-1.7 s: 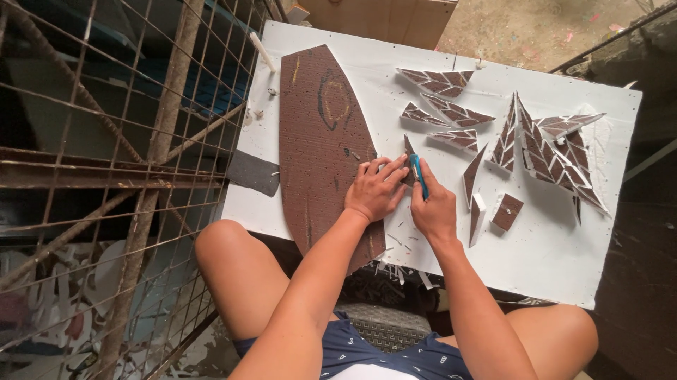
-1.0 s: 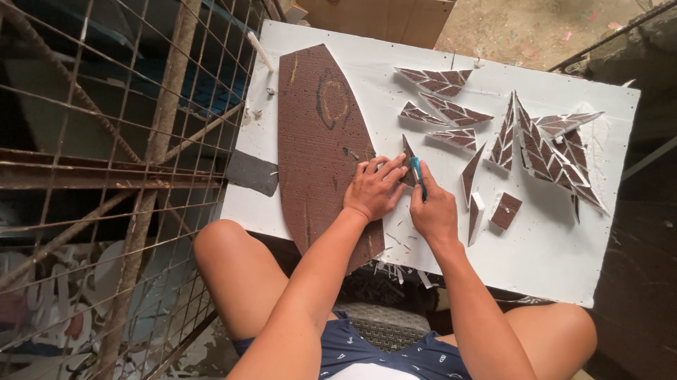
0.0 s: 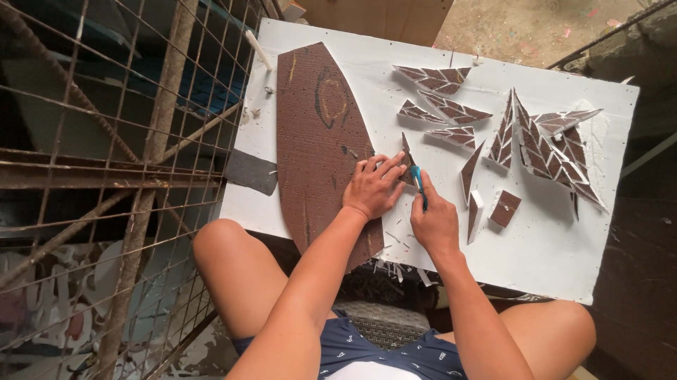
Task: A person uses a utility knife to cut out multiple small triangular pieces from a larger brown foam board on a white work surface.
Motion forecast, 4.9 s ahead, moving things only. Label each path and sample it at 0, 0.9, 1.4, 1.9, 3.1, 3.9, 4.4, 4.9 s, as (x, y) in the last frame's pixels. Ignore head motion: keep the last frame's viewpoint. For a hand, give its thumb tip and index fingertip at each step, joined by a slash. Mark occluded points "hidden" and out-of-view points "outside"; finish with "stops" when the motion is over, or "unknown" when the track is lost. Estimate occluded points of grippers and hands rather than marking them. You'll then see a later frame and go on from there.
blue utility knife: (418, 182) (422, 204) (422, 214) (426, 181) (419, 172) (421, 192) (424, 207) (430, 225)
right hand: (420, 198)/(421, 172) (422, 220)/(424, 194) (423, 230)/(425, 205) (424, 197)/(428, 172) (419, 185)/(419, 160) (422, 207)/(425, 182) (424, 222)/(426, 197) (432, 244)/(435, 216)

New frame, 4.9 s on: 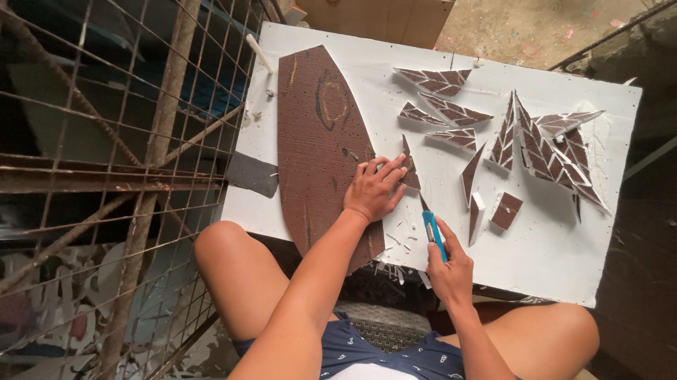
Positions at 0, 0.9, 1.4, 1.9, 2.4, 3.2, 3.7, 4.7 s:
blue utility knife: (432, 228) (410, 182) (409, 180) (407, 182) (409, 191) (434, 181) (424, 179) (423, 187)
right hand: (433, 246)/(436, 219) (407, 197)/(411, 172) (407, 193)/(410, 169) (403, 197)/(410, 173) (403, 207)/(410, 183) (433, 190)/(437, 181) (424, 188)/(425, 178) (425, 196)/(427, 185)

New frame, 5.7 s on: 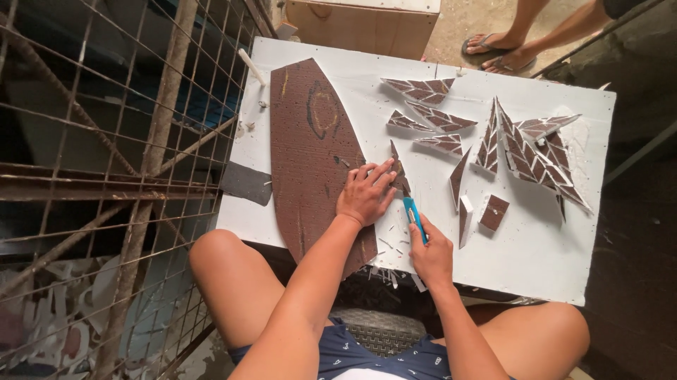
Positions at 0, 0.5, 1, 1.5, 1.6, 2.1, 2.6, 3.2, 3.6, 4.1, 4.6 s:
blue utility knife: (413, 213) (420, 204) (412, 197) (413, 201) (413, 200) (419, 192) (414, 197) stops
right hand: (413, 228)/(417, 216) (419, 216)/(423, 206) (415, 207)/(415, 195) (415, 210)/(416, 199) (413, 209)/(414, 198) (419, 201)/(421, 192) (415, 208)/(418, 197) (412, 206)/(415, 198) stops

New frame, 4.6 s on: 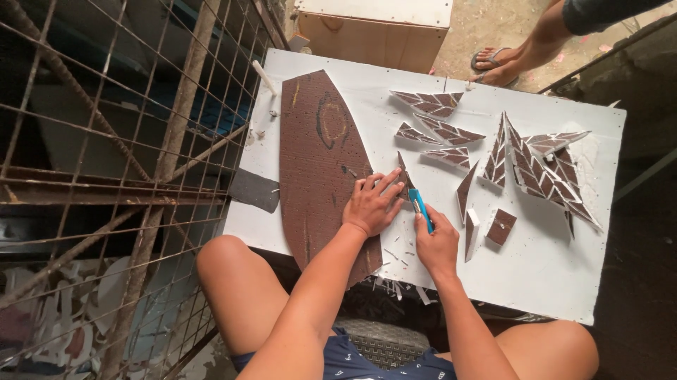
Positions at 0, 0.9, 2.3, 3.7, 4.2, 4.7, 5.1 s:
blue utility knife: (419, 205) (423, 203) (419, 188) (414, 194) (406, 188) (417, 193) (417, 191)
right hand: (420, 215)/(422, 206) (426, 216)/(426, 206) (422, 199)/(421, 191) (414, 205)/(419, 191) (406, 210)/(412, 190) (417, 203)/(422, 188) (418, 200)/(421, 187)

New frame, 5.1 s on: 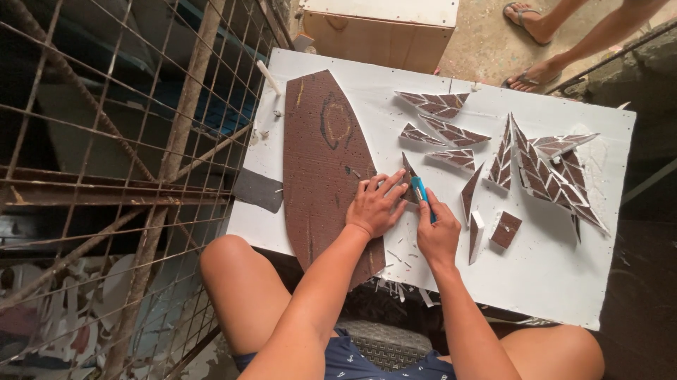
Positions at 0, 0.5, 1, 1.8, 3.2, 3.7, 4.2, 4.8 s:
blue utility knife: (421, 193) (416, 193) (428, 149) (402, 133) (420, 185) (477, 257) (437, 195) (432, 223)
right hand: (422, 202)/(425, 189) (425, 200)/(422, 189) (412, 165)/(426, 151) (405, 157)/(403, 139) (417, 198)/(425, 198) (464, 279)/(470, 268) (414, 212)/(426, 208) (415, 234)/(417, 229)

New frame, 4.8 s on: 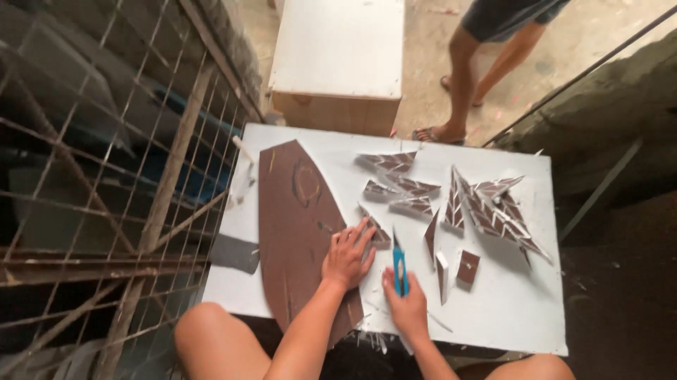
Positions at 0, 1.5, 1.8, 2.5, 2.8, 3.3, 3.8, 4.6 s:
blue utility knife: (399, 266) (392, 252) (391, 252) (390, 248) (389, 248) (392, 259) (394, 253) (399, 258)
right hand: (385, 278)/(387, 273) (394, 271)/(392, 242) (393, 272)/(391, 243) (394, 270)/(391, 240) (393, 269)/(390, 239) (397, 281)/(394, 251) (394, 266)/(395, 242) (402, 273)/(400, 251)

